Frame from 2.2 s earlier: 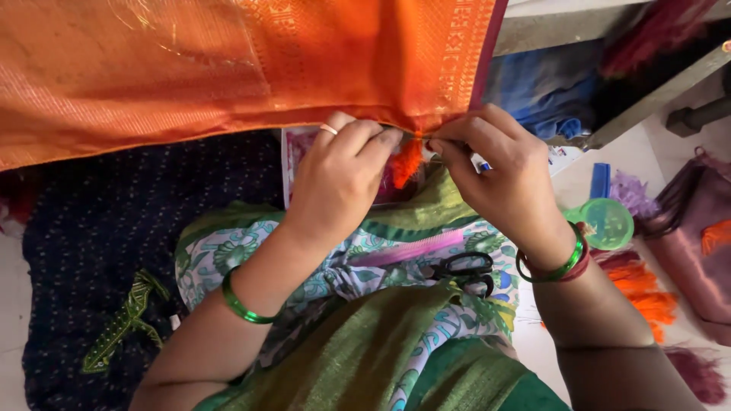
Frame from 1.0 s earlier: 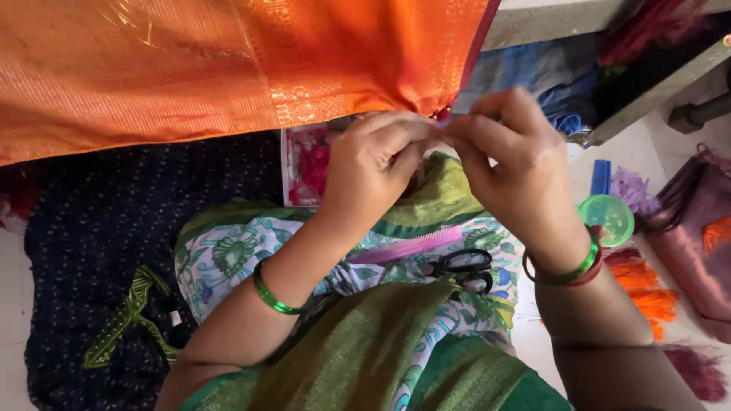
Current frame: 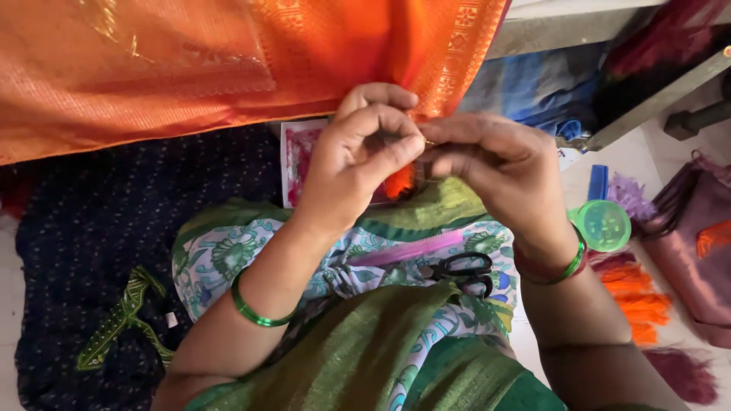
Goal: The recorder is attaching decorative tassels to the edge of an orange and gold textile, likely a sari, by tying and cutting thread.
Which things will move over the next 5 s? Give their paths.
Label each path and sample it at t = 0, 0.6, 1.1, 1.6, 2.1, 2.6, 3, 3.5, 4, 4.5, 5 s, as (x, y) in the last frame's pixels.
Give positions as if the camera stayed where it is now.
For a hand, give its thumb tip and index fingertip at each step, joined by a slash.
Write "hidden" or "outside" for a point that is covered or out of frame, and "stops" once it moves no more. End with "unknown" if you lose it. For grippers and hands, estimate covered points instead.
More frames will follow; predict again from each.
orange and gold sari: (246, 64) (248, 69) (238, 60) (230, 55) (233, 59) (223, 65) (226, 60) (221, 69) (221, 75) stops
orange thread bundle: (399, 179) (406, 171) (404, 153) (398, 159) (402, 154) (406, 164) (409, 172) (406, 166) (404, 160) (403, 151) (374, 212)
black-handled scissors: (448, 273) (448, 273) (448, 273) (453, 282) (480, 281) (506, 224) (501, 202) (559, 176) (511, 137) (478, 129) (492, 209)
left hand: (416, 147)/(411, 147) (395, 123)/(384, 130) (406, 162)/(404, 159) (398, 114)/(392, 117) (408, 136)/(401, 136) (387, 126)/(379, 132) (384, 135)/(379, 142) (414, 110)/(419, 108) (405, 119)/(418, 121) (405, 120)/(416, 121) (373, 198)/(381, 200)
right hand: (438, 159)/(433, 131) (448, 144)/(461, 142) (424, 187)/(416, 183) (489, 320)/(469, 294) (510, 297)/(503, 279) (531, 282)/(534, 271) (519, 253)/(529, 246) (579, 233)/(595, 197) (540, 194)/(574, 155) (510, 186)/(536, 142) (533, 241)/(532, 218)

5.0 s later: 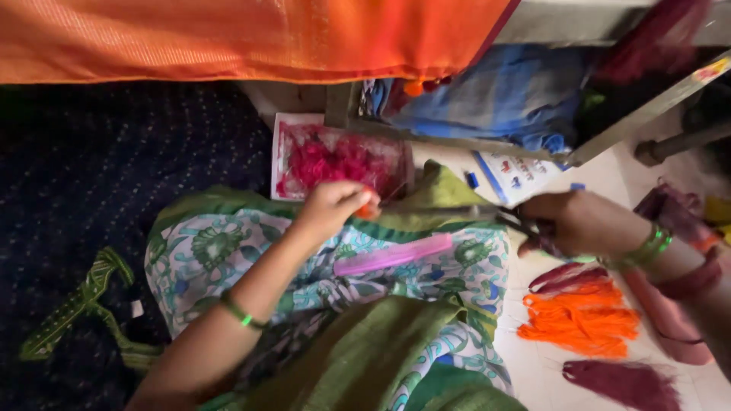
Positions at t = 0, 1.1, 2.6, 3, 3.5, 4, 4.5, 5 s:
orange and gold sari: (249, 40) (249, 40) (271, 34) (260, 37) (263, 29) stops
orange thread bundle: (367, 209) (353, 188) (567, 202) (502, 202) (456, 198) (409, 216) (434, 211) (578, 180)
black-handled scissors: (485, 213) (450, 280) stops
pink comb: (394, 255) (394, 255) (394, 255) (394, 255) (394, 255) (394, 255) (394, 255) (432, 261)
left hand: (367, 195)/(375, 199) (291, 208)/(305, 208) (432, 96)/(445, 98) (430, 115)/(443, 107) (434, 144)/(449, 141) (435, 223)/(437, 215) (431, 187)/(438, 183) (601, 163)/(599, 165)
right hand: (521, 249)/(522, 227) (404, 165)/(401, 158) (664, 175)/(664, 179) (530, 164)/(533, 156) (495, 216)/(498, 208) (452, 217)/(456, 206) (434, 247)/(428, 234) (458, 265)/(456, 251)

